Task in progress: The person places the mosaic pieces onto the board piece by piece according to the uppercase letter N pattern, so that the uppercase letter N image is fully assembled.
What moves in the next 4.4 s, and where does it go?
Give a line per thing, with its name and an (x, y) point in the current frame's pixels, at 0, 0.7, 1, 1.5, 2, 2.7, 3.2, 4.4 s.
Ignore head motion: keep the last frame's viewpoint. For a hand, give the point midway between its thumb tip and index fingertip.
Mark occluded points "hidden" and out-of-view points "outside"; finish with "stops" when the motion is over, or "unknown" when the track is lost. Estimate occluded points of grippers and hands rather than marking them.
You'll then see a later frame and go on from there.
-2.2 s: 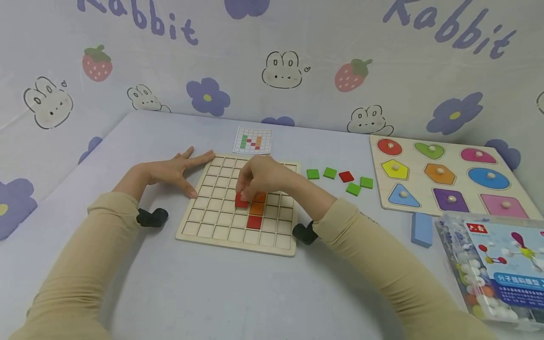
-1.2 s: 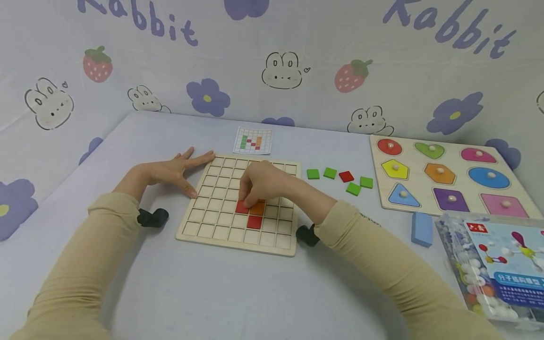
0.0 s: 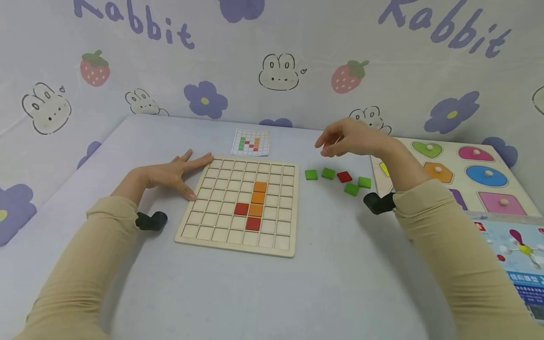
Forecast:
red square mosaic tile: (344, 177) (344, 177) (344, 177) (343, 174) (343, 174) (324, 170) (284, 166) (228, 184)
right hand: (320, 153) (342, 170) (342, 175) (343, 176) (344, 175) (325, 169) (287, 165) (238, 179)

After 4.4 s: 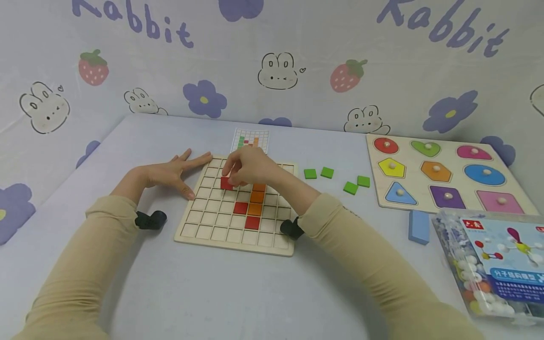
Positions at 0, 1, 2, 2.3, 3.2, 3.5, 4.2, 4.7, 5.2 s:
red square mosaic tile: (227, 183) (230, 195) stops
right hand: (237, 179) (240, 190) (265, 164) (283, 153) (307, 165) (309, 171) (310, 175) (310, 175) (310, 167)

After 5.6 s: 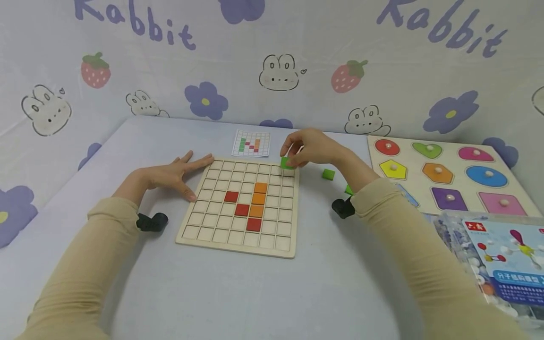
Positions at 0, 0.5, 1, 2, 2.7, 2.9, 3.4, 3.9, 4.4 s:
green square mosaic tile: (287, 163) (251, 167) (225, 172) (222, 183) stops
right hand: (289, 162) (256, 165) (237, 170) (234, 178) (234, 178) (234, 178) (234, 178) (255, 156) (296, 146)

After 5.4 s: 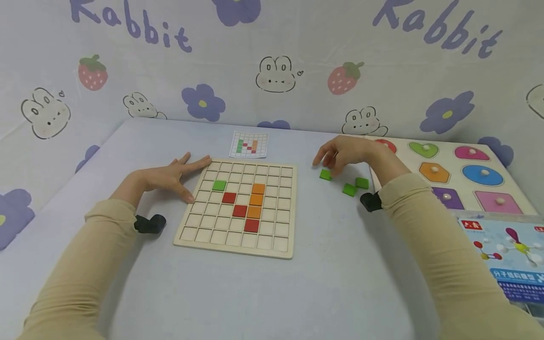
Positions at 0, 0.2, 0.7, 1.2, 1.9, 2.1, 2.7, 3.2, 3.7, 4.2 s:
green square mosaic tile: (326, 175) (326, 175) (326, 175) (326, 172) (290, 169) (273, 168) (228, 171) (211, 177) (211, 187) (214, 195)
right hand: (325, 171) (326, 174) (326, 175) (329, 172) (292, 169) (275, 168) (236, 169) (223, 173) (223, 182) (225, 189)

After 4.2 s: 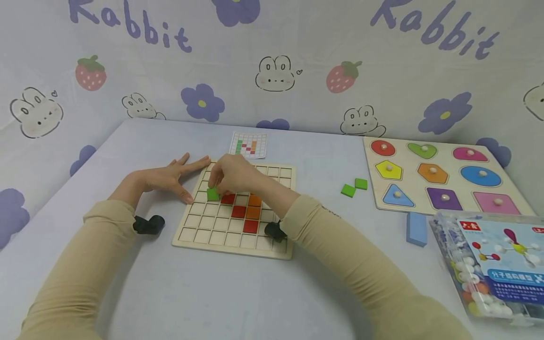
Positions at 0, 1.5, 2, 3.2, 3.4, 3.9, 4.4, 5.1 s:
green square mosaic tile: (348, 191) (348, 191) (348, 191) (348, 191) (348, 191) (348, 191) (346, 188) (340, 182)
right hand: (225, 188) (260, 162) (301, 146) (346, 186) (346, 187) (346, 189) (349, 188) (343, 179)

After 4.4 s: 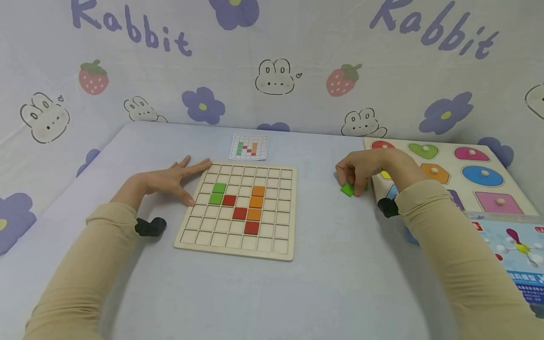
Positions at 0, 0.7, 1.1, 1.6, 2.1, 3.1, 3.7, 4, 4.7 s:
green square mosaic tile: (347, 189) (341, 183) (307, 179) (261, 188) (228, 191) (211, 206) (211, 209) stops
right hand: (349, 189) (343, 180) (309, 178) (266, 184) (236, 187) (223, 198) (223, 202) (223, 203) (247, 182)

